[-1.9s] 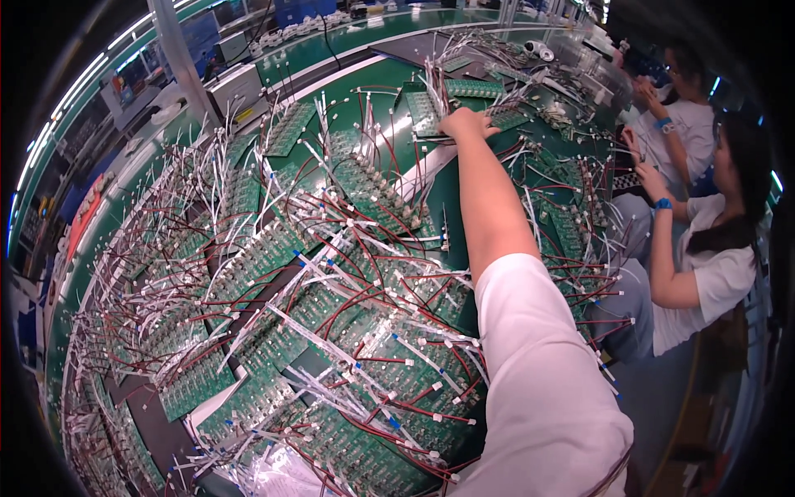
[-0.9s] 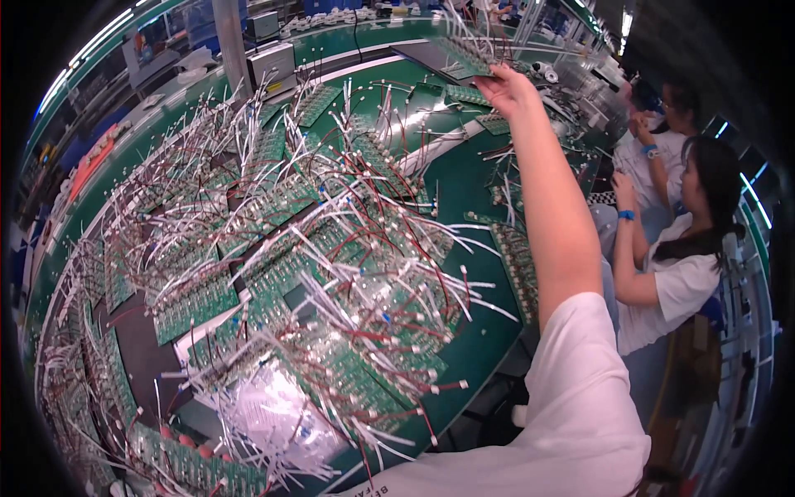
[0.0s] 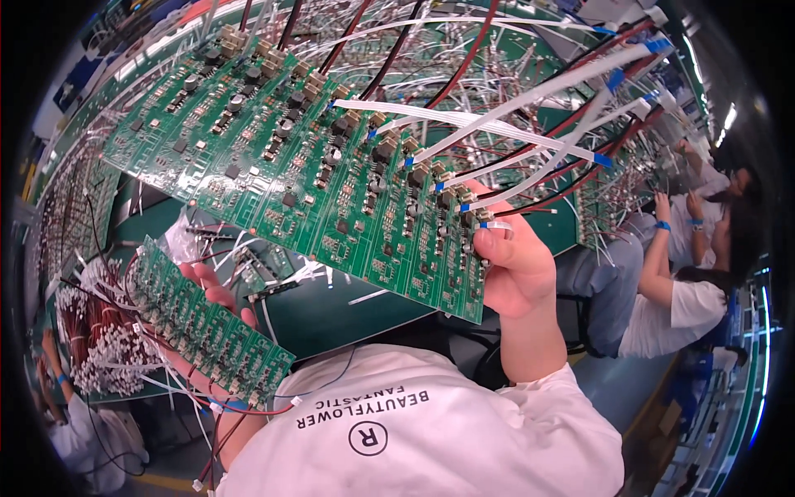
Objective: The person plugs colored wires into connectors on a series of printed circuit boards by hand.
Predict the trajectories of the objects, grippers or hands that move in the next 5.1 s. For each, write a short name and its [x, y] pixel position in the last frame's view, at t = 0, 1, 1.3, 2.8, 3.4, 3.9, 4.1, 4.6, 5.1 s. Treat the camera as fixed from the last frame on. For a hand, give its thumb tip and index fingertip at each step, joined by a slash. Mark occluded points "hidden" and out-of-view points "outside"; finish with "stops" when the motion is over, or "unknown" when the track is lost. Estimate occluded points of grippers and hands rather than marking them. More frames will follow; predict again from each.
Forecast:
green circuit board panel with wires: [311, 174] [290, 237] [299, 244] [293, 267] [321, 226] [342, 199] [315, 213] [307, 231] [344, 216]
green circuit board panel with wires: [205, 326] [195, 320] [205, 306] [220, 303] [259, 284] [265, 272] [236, 278] [228, 283] [282, 268]
white ribbon cable with blue tips: [494, 225] [411, 247] [392, 258] [414, 306] [438, 258] [486, 228] [454, 248] [481, 248] [485, 263]
left hand: [154, 332]/[184, 260] [134, 324]/[173, 231] [142, 304]/[193, 213] [168, 285]/[192, 227] [185, 242]/[217, 210] [186, 229]/[224, 196] [170, 245]/[231, 190] [150, 261]/[229, 208] [193, 239]/[217, 215]
right hand: [473, 232]/[442, 172] [382, 256]/[369, 202] [358, 267]/[364, 209] [381, 224]/[350, 219] [375, 204]/[344, 199] [403, 175]/[367, 168] [398, 172]/[356, 173] [382, 158]/[317, 173] [430, 175]/[370, 183]

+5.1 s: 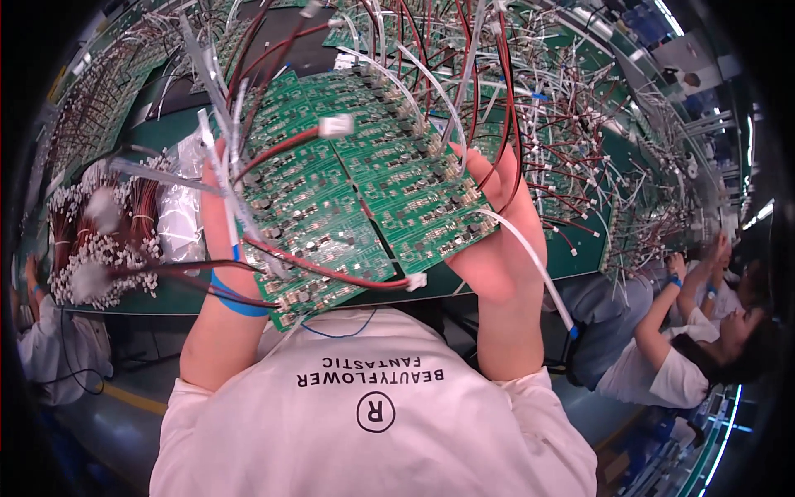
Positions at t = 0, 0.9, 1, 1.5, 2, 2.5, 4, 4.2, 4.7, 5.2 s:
green circuit board panel with wires: [404, 168] [504, 181] [523, 182] [612, 236] [693, 291] [682, 291] [671, 287] [674, 286] [671, 293] [676, 296]
green circuit board panel with wires: [311, 205] [365, 180] [367, 167] [437, 143] [615, 219] [632, 247] [612, 258] stops
left hand: [219, 151]/[254, 132] [278, 144]/[311, 122] [279, 137]/[323, 114] [368, 85]/[413, 83] [630, 159]/[640, 176] [649, 209]/[658, 224] [629, 193]/[644, 232] [627, 191]/[642, 233] stops
right hand: [505, 154]/[444, 141] [520, 279]/[502, 191] [504, 297]/[500, 190] [515, 290]/[538, 193] [642, 281]/[646, 261] [647, 296]/[648, 281] [650, 312]/[648, 292] [649, 314]/[649, 297] stops

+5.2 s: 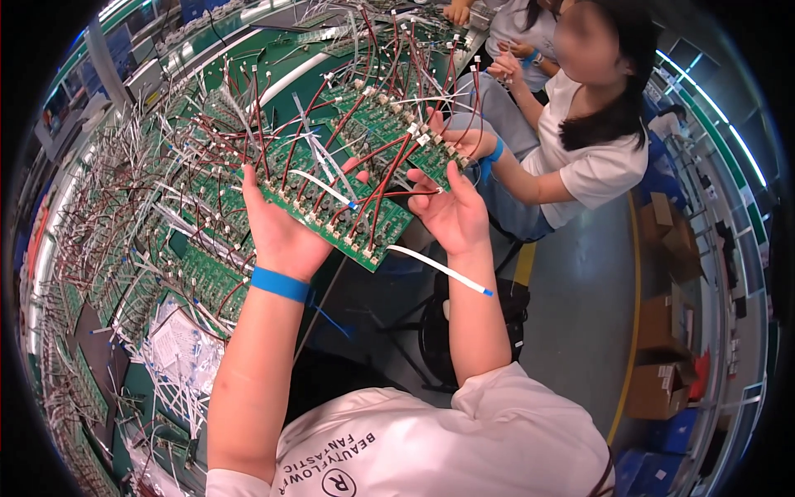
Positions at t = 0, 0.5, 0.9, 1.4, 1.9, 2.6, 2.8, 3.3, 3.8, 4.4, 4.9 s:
green circuit board panel with wires: [397, 134] [442, 96] [442, 96] [442, 96] [442, 96] [442, 96] [442, 96] [442, 96] [466, 224] [381, 225] [138, 413]
green circuit board panel with wires: [333, 207] [331, 207] [326, 210] [323, 224] [353, 230] [452, 285] [464, 291] [519, 287] [594, 208] [473, 22] [473, 22]
white ribbon cable with blue tips: hidden hidden hidden hidden hidden hidden hidden [363, 204] [367, 199] [307, 263] [268, 310]
left hand: [252, 165]/[327, 142] [251, 163]/[329, 146] [260, 166]/[331, 149] [260, 171]/[326, 150] [276, 180]/[355, 162] [463, 348]/[460, 252] [456, 372]/[466, 291] [415, 273]/[397, 241] [406, 229]/[418, 217] [366, 219]/[384, 219] [109, 487]/[106, 470]
right hand: [456, 162]/[430, 152] [463, 158]/[439, 146] [448, 184]/[423, 162] [428, 208]/[409, 193] [448, 241]/[408, 234] [571, 289]/[561, 272] [577, 300]/[552, 272] [592, 297]/[579, 273] [636, 250]/[624, 223] [599, 85]/[558, 73] [253, 46]/[258, 55]

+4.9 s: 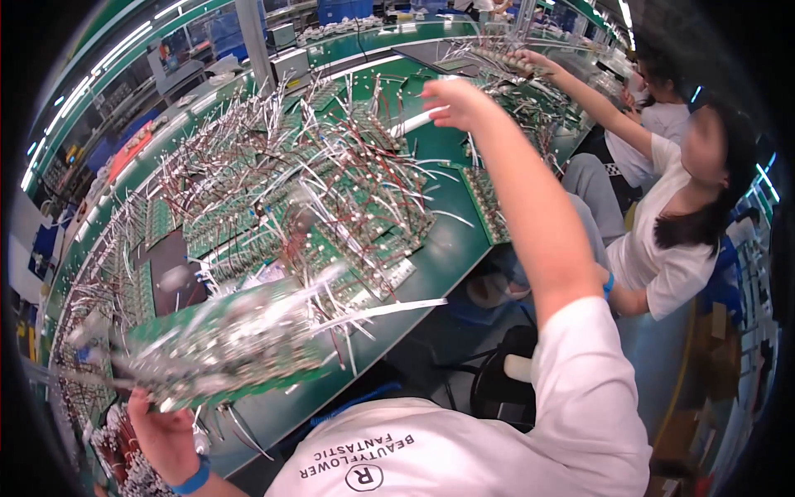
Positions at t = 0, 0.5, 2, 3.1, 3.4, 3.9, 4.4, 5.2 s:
green circuit board panel with wires: [224, 345] [140, 371] [155, 351] [158, 417] [173, 407] [176, 386] [178, 385] [187, 387]
white ribbon cable with blue tips: [379, 309] hidden hidden [255, 447] [270, 441] [242, 406] [224, 368] [235, 396]
left hand: [133, 391]/[140, 377] [104, 430]/[104, 412] [102, 396]/[108, 379] [211, 446]/[208, 384] [150, 374]/[187, 351] [141, 369]/[163, 341] [148, 375]/[163, 352] [151, 378]/[176, 344]
right hand: [421, 88]/[421, 96] [387, 121]/[397, 134] [420, 120]/[427, 120] [217, 309]/[206, 308] [189, 322]/[191, 345] [201, 335]/[198, 322] [215, 385]/[193, 373] [230, 383]/[215, 379]

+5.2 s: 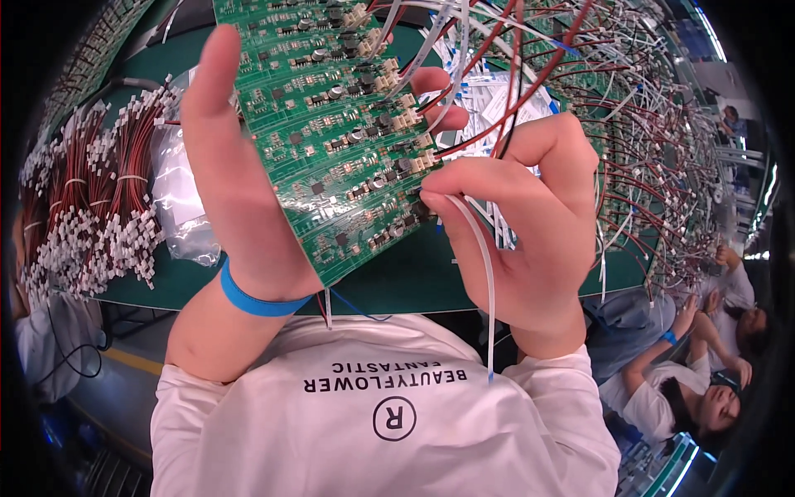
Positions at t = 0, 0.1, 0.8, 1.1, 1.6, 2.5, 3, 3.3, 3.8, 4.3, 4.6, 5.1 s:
green circuit board panel with wires: [329, 130] [337, 122] [340, 127] [320, 108] [302, 84] [347, 111] [350, 131] [355, 143] [362, 150] [368, 154] [365, 154] [358, 145]
white ribbon cable with blue tips: [487, 261] [514, 261] [499, 277] [456, 174] [604, 139] [651, 172] [661, 193] [571, 186] [577, 190] [569, 200] [568, 224] [541, 208]
left hand: [231, 39]/[398, 23] [239, 57]/[390, 26] [273, 40]/[404, 36] [252, 38]/[387, 24] [237, 29]/[361, 5] [272, 27]/[416, 32] [264, 23]/[426, 37] [259, 23]/[432, 46] [233, 57]/[407, 37] [266, 33]/[484, 38] [250, 58]/[393, 40] [288, 54]/[432, 54]
right hand: [445, 200]/[446, 177] [444, 195]/[451, 178] [441, 190]/[444, 175] [494, 162]/[502, 150] [543, 152]/[544, 124] [566, 169]/[546, 161] [591, 172]/[576, 164] [502, 182]/[507, 172] [456, 191]/[462, 186] [442, 196]/[453, 186] [441, 201]/[444, 184] [431, 199]/[424, 191]

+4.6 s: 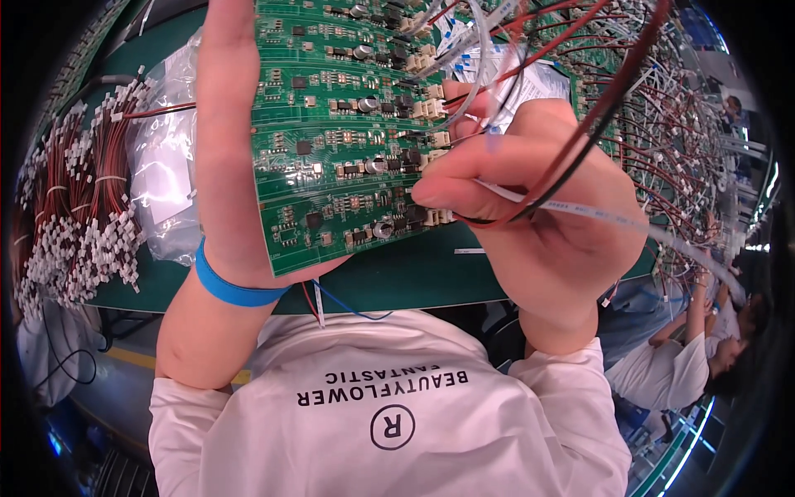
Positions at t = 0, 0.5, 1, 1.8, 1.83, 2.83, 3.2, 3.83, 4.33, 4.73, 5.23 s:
green circuit board panel with wires: [348, 130] [336, 120] [340, 134] [329, 123] [328, 121] [357, 108] [353, 115] [367, 129] [370, 129] [366, 127] [359, 126]
white ribbon cable with blue tips: [596, 215] [564, 195] [565, 189] [562, 179] [561, 177] [595, 133] [565, 259] [498, 283] [511, 270] [485, 271] [492, 287]
white ribbon cable with blue tips: hidden hidden hidden hidden hidden [494, 53] [420, 37] [521, 163] [554, 125] [493, 88] [547, 121]
left hand: [207, 31]/outside [249, 21]/[427, 3] [231, 31]/outside [232, 48]/outside [228, 50]/outside [252, 4]/[434, 8] [226, 39]/outside [255, 44]/[409, 8] [338, 2]/[458, 28] [296, 27]/[399, 10] [265, 56]/outside
right hand: [442, 186]/[446, 164] [430, 184]/[422, 174] [446, 213]/[448, 176] [438, 204]/[421, 186] [437, 202]/[422, 184] [535, 156]/[496, 167] [468, 170]/[461, 129] [449, 169]/[448, 143] [446, 163]/[451, 141] [448, 161]/[450, 142] [452, 172]/[450, 149]

